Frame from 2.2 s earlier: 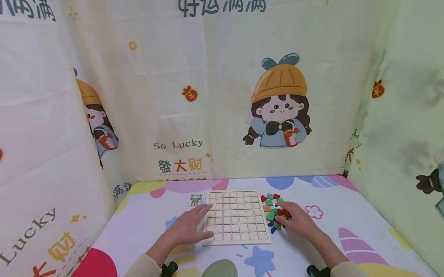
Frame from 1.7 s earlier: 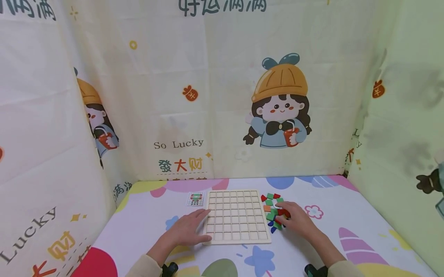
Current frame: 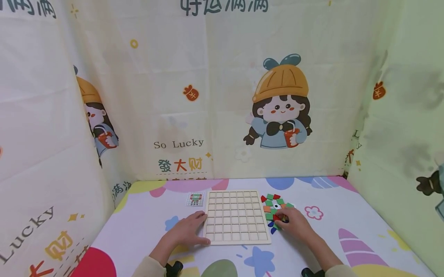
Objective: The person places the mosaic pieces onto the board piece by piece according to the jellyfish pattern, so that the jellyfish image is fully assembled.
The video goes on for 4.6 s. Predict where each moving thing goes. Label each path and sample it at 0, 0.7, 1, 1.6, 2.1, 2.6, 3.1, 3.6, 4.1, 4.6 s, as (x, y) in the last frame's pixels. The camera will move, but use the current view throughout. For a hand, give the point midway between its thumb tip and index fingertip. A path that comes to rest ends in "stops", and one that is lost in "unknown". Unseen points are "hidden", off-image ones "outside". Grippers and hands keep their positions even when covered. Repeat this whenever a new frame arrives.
red quarter-circle mosaic piece: (275, 218) (275, 218) (276, 217) (266, 212) (255, 206) (254, 204) (253, 205) (250, 202) (247, 200) (247, 199)
right hand: (275, 223) (275, 224) (275, 222) (264, 217) (254, 212) (253, 210) (253, 208) (251, 206) (248, 203) (248, 203)

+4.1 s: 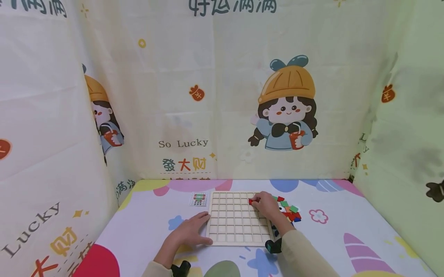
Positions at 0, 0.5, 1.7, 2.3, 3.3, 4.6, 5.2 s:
green square mosaic piece: (278, 214) (278, 214) (278, 214) (278, 214) (279, 214) (264, 207) (257, 204)
right hand: (252, 205) (252, 204) (270, 210) (279, 216) (281, 218) (266, 209) (259, 206)

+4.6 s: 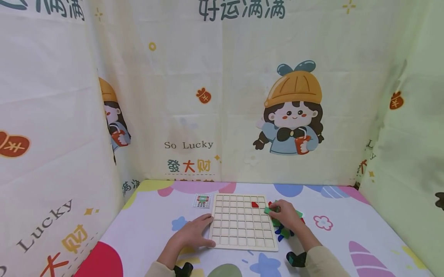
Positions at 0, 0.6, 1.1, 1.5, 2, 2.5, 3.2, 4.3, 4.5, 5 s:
green square mosaic piece: (268, 211) (261, 208) (262, 209) (257, 207) (249, 206) stops
green square mosaic piece: hidden hidden hidden hidden hidden hidden hidden (277, 210) (275, 209) (262, 207)
right hand: (269, 213) (263, 210) (264, 212) (259, 209) (250, 208) (249, 207) (262, 207) (278, 214) (277, 212) (266, 210)

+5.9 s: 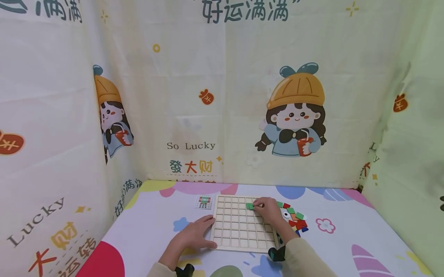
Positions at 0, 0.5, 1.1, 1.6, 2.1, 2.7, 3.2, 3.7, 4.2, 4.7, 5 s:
green square mosaic piece: (252, 206) (245, 206) stops
green square mosaic piece: (280, 205) (280, 205) (280, 205) (280, 205) (279, 205) (278, 205) (275, 205) (262, 206) (254, 206) (247, 206) (242, 206)
right hand: (253, 209) (247, 208) (243, 209) (255, 208) (273, 208) (280, 210) (277, 209) (265, 210) (257, 210) (249, 209) (244, 210)

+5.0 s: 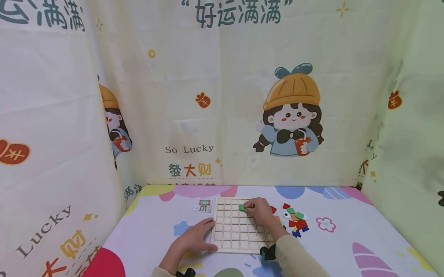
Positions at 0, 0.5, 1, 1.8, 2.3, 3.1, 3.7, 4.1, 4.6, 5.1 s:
red quarter-circle mosaic piece: (286, 206) (286, 206) (286, 206) (286, 206) (286, 206) (286, 206) (286, 206) (278, 208) (278, 209) (264, 207)
right hand: (244, 211) (238, 211) (237, 211) (251, 210) (255, 210) (274, 209) (284, 210) (281, 212) (280, 214) (266, 213)

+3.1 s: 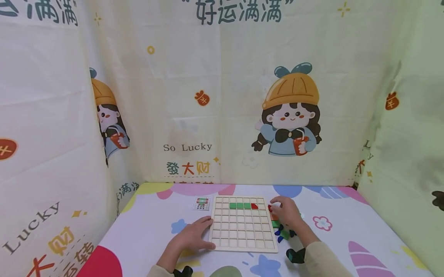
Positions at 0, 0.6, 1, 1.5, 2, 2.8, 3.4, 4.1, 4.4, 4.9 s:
red quarter-circle mosaic piece: (284, 205) (284, 205) (276, 206) (276, 207) (262, 206) (257, 207) (254, 207) (245, 206) (236, 206) (227, 205)
right hand: (272, 207) (282, 208) (279, 211) (278, 213) (263, 211) (256, 207) (253, 210) (246, 210) (237, 209) (229, 208)

